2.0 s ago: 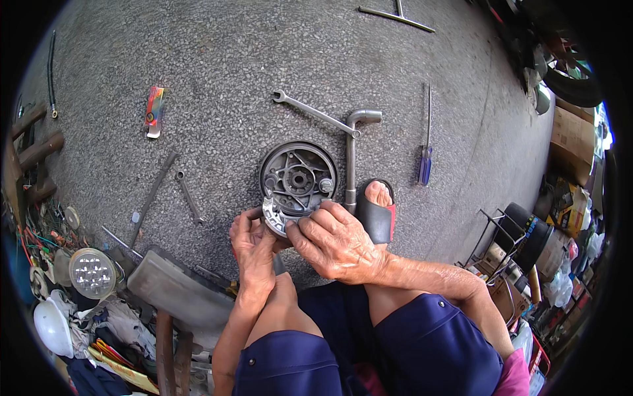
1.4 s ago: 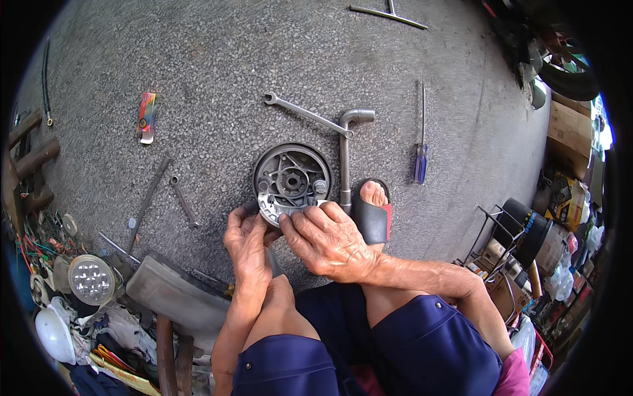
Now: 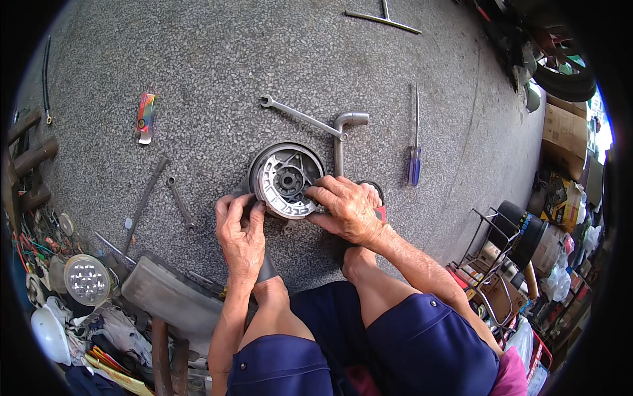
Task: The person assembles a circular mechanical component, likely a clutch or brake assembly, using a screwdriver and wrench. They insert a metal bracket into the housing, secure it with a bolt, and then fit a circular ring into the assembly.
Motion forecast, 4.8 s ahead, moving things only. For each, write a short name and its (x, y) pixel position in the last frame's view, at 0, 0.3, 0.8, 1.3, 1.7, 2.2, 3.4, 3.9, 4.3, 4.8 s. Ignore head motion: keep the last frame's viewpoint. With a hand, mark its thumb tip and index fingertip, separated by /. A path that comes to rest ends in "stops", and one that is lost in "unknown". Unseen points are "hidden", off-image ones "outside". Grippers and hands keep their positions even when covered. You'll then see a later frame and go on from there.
round metal brake backing plate with lever arm: (287, 179) (287, 179) (290, 177) (294, 177) (295, 177) (296, 177) (300, 182) (301, 179) (300, 178) (304, 197)
spring-linked pair of curved brake shoes: (285, 195) (288, 190) (291, 180) (295, 180) (296, 179) (296, 179) (302, 184) (305, 182) (304, 182) (310, 209)
left hand: (262, 203)/(252, 198) (264, 201)/(242, 179) (289, 202)/(268, 178) (294, 199)/(273, 182) (298, 190)/(276, 182) (298, 192)/(279, 185) (288, 196)/(275, 188) (290, 195)/(277, 184) (290, 195)/(276, 186) (307, 230)/(276, 206)
right hand: (312, 220)/(306, 193) (304, 219)/(307, 175) (300, 202)/(299, 161) (287, 180)/(298, 157) (286, 182)/(299, 161) (288, 177)/(299, 168) (287, 134)/(309, 148) (284, 131)/(311, 146) (289, 130)/(310, 142) (311, 158)/(323, 172)

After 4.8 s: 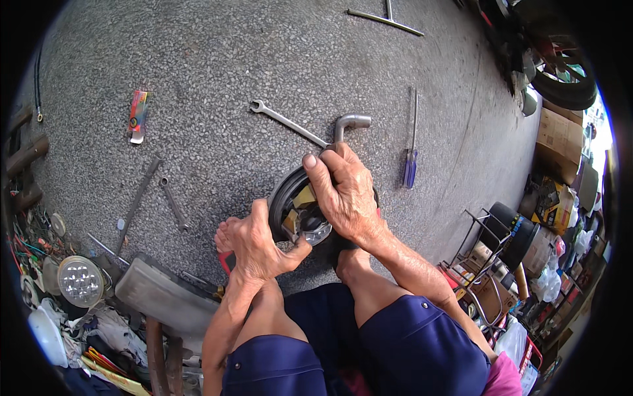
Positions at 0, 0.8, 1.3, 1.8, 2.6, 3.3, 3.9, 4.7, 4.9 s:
round metal brake backing plate with lever arm: (302, 201) (303, 198) (286, 211) (280, 206) (293, 186) (288, 195) (276, 186) (270, 188) (279, 187)
spring-linked pair of curved brake shoes: (308, 213) (315, 210) (278, 210) (270, 202) (285, 161) (282, 170) (254, 177) (249, 182) (255, 182)
left hand: (303, 233)/(273, 209) (299, 237)/(271, 214) (247, 225)/(259, 205) (234, 203)/(249, 210) (243, 182)/(270, 198) (261, 191)/(261, 200) (238, 209)/(252, 222) (231, 212)/(258, 215) (238, 208)/(261, 221)
right hand: (309, 161)/(321, 175) (575, 214)/(553, 164) (284, 191)/(301, 163) (284, 170)/(296, 165) (337, 153)/(324, 190) (282, 151)/(297, 160) (303, 200)/(304, 246) (270, 237)/(278, 217) (279, 229)/(279, 213)

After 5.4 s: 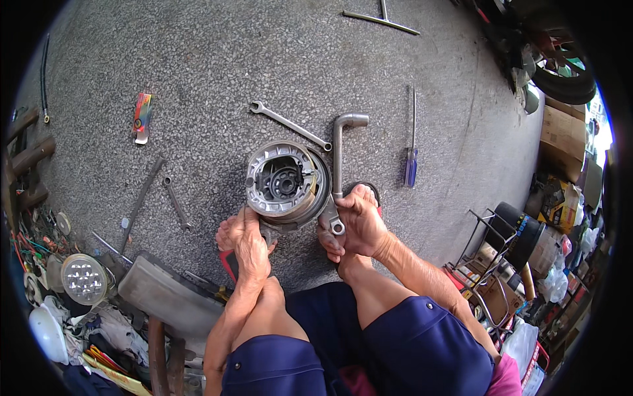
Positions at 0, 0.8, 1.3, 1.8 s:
round metal brake backing plate with lever arm: (290, 188) (263, 174) (259, 174) (263, 180)
spring-linked pair of curved brake shoes: (282, 180) (242, 183) (233, 181) (229, 194)
left hand: (249, 212)/(259, 218) (211, 222)/(229, 211) (218, 217)/(234, 209) (248, 221)/(235, 201)
right hand: (339, 196)/(326, 229) (323, 161)/(288, 191) (318, 158)/(281, 194) (313, 175)/(286, 213)

